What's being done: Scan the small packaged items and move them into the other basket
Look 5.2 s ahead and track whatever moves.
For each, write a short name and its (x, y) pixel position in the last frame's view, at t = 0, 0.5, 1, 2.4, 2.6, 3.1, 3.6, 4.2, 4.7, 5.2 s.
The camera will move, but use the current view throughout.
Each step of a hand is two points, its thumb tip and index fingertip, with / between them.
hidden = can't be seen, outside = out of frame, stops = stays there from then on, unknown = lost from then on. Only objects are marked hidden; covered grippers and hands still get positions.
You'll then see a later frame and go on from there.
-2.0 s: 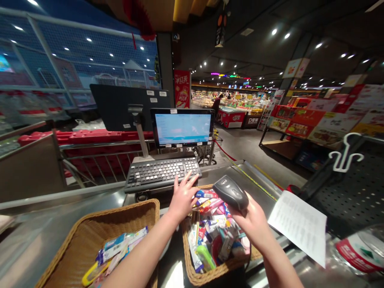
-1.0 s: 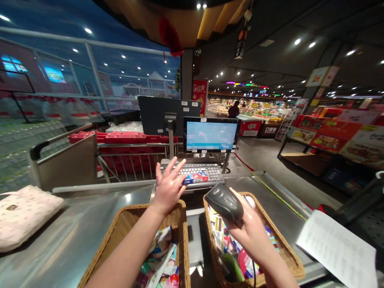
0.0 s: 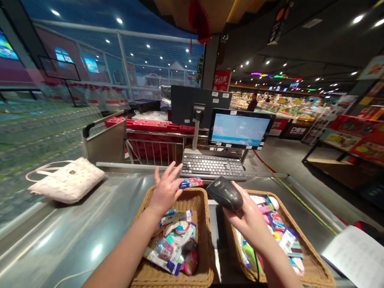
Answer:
black barcode scanner: (225, 194) (212, 196) (205, 197) (271, 199) (284, 199) (294, 199) (292, 198) (282, 197) (259, 197) (250, 196)
blue and red candy pack: (191, 183) (184, 196) (187, 211) stops
white and purple snack packet: hidden hidden hidden hidden hidden (253, 199) (254, 197) (258, 175) (242, 169) (231, 171)
left hand: (181, 186)/(184, 184) (173, 200)/(176, 198) (180, 211)/(181, 210) (242, 205)/(240, 195) (252, 207)/(250, 196) (250, 204)/(246, 200) (246, 196)/(247, 195) (241, 179)/(240, 175) (225, 175)/(224, 171) (214, 176)/(213, 172)
right hand: (228, 208)/(222, 192) (215, 209)/(210, 194) (208, 211)/(204, 197) (272, 214)/(267, 199) (288, 215)/(280, 202) (298, 213)/(289, 198) (297, 215)/(288, 199) (284, 213)/(280, 194) (264, 212)/(256, 192) (253, 210)/(248, 191)

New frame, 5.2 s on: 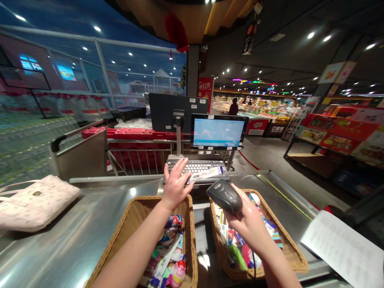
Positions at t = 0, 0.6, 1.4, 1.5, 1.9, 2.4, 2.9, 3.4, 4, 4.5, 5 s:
black barcode scanner: (225, 196) (212, 198) (194, 203) (193, 204) (189, 206) (197, 207) (238, 203) (271, 198) (277, 195) (273, 190) (263, 189)
white and purple snack packet: (206, 174) (189, 181) (169, 203) (167, 207) (170, 224) (172, 240) (175, 235) (178, 230) (178, 230) hidden hidden
pink candy tube with green cap: hidden hidden hidden (244, 209) (244, 209) (244, 209) (244, 209) (244, 209) (247, 210) (240, 195) (222, 176)
left hand: (193, 181)/(192, 176) (178, 188)/(177, 185) (157, 212)/(158, 210) (157, 216)/(158, 213) (161, 232)/(162, 229) (169, 252)/(166, 238) (209, 220)/(206, 209) (240, 210)/(238, 209) (243, 215)/(239, 215) (229, 196)/(230, 195) (210, 178)/(211, 177)
right hand: (228, 210)/(223, 192) (217, 213)/(211, 194) (199, 217)/(193, 202) (196, 217)/(191, 203) (192, 220)/(188, 205) (200, 223)/(195, 203) (240, 217)/(235, 197) (272, 212)/(272, 190) (277, 207)/(275, 189) (272, 204)/(272, 188) (262, 203)/(263, 184)

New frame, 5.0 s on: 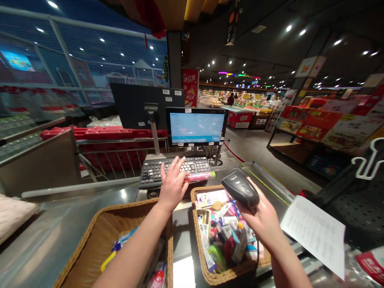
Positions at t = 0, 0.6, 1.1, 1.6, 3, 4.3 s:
black barcode scanner: (240, 188) (220, 195) (209, 199) (198, 203) (161, 214) (165, 221)
pink candy tube with green cap: (200, 177) (182, 172) (173, 175) (162, 180) (126, 224) hidden
left hand: (186, 180)/(187, 179) (167, 177)/(169, 177) (157, 180)/(158, 180) (147, 187)/(147, 187) (114, 231)/(114, 233) (144, 224)/(146, 214)
right hand: (239, 204)/(240, 183) (222, 211)/(218, 191) (212, 216)/(206, 200) (200, 219)/(197, 199) (164, 230)/(159, 212) (170, 240)/(163, 217)

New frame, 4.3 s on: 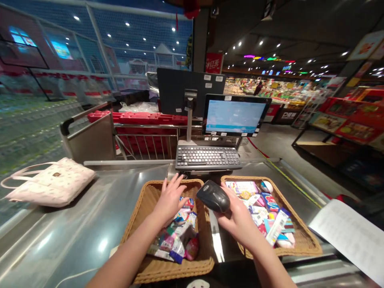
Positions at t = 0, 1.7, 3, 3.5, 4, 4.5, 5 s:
black barcode scanner: (214, 197) (293, 188) (270, 191) (259, 191) (243, 190) (226, 193) (213, 193)
white and purple snack packet: hidden hidden (240, 165) (229, 165) (212, 174) (193, 186) (181, 206)
right hand: (219, 212)/(212, 193) (295, 203)/(290, 185) (273, 206)/(267, 187) (263, 205)/(256, 188) (247, 204)/(241, 185) (233, 207)/(226, 188) (218, 208)/(211, 194)

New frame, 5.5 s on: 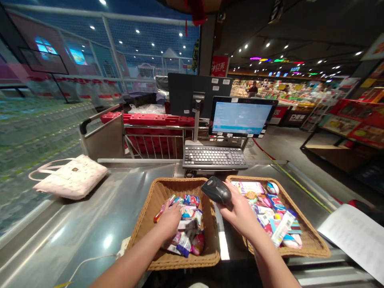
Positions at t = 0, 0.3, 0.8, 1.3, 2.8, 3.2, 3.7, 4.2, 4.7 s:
black barcode scanner: (217, 190) (234, 188) (292, 189) (306, 189) (266, 185) (257, 186) (244, 183) (229, 183) (219, 185)
white and purple snack packet: (187, 211) (196, 212) (196, 212) hidden hidden hidden hidden hidden hidden
white and purple snack packet: hidden hidden hidden hidden (242, 162) (234, 162) (218, 168) (199, 177) (186, 185)
left hand: (178, 228)/(183, 218) (190, 218)/(191, 213) (268, 227)/(261, 207) (262, 217)/(261, 212) (227, 161)/(228, 167) (219, 162)/(220, 167) (204, 167)/(206, 173) (185, 177)/(188, 183) (172, 186)/(176, 192)
right hand: (222, 204)/(215, 190) (239, 204)/(233, 186) (292, 204)/(290, 186) (310, 207)/(305, 187) (273, 199)/(264, 178) (265, 201)/(254, 181) (252, 197)/(243, 179) (237, 197)/(228, 179) (225, 198)/(217, 183)

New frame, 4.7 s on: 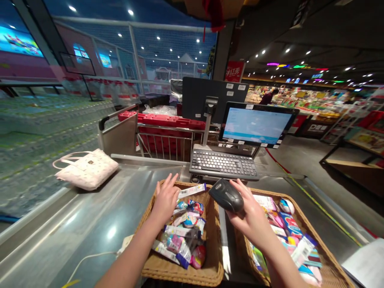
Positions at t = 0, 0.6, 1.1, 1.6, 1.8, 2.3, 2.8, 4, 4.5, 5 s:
black barcode scanner: (227, 196) (219, 197) (211, 202) (214, 204) (248, 204) (306, 212) (318, 214) (281, 208) (265, 211) (259, 210)
white and purple snack packet: (192, 191) (180, 202) (174, 209) hidden hidden hidden hidden hidden hidden hidden
flat yellow snack pack: hidden hidden hidden hidden hidden (252, 225) (255, 225) (243, 179) (237, 180) (228, 183)
left hand: (178, 190)/(180, 197) (168, 201)/(171, 210) (165, 212)/(170, 213) (181, 207)/(182, 201) (209, 203)/(211, 196) (257, 206)/(263, 207) (258, 216)/(262, 218) (230, 173)/(229, 178) (224, 173)/(223, 179) (215, 176)/(215, 182)
right hand: (233, 211)/(225, 194) (224, 211)/(218, 195) (220, 218)/(209, 199) (223, 221)/(213, 196) (252, 222)/(245, 196) (308, 231)/(301, 209) (323, 233)/(317, 206) (288, 226)/(279, 201) (275, 231)/(263, 203) (269, 229)/(259, 201)

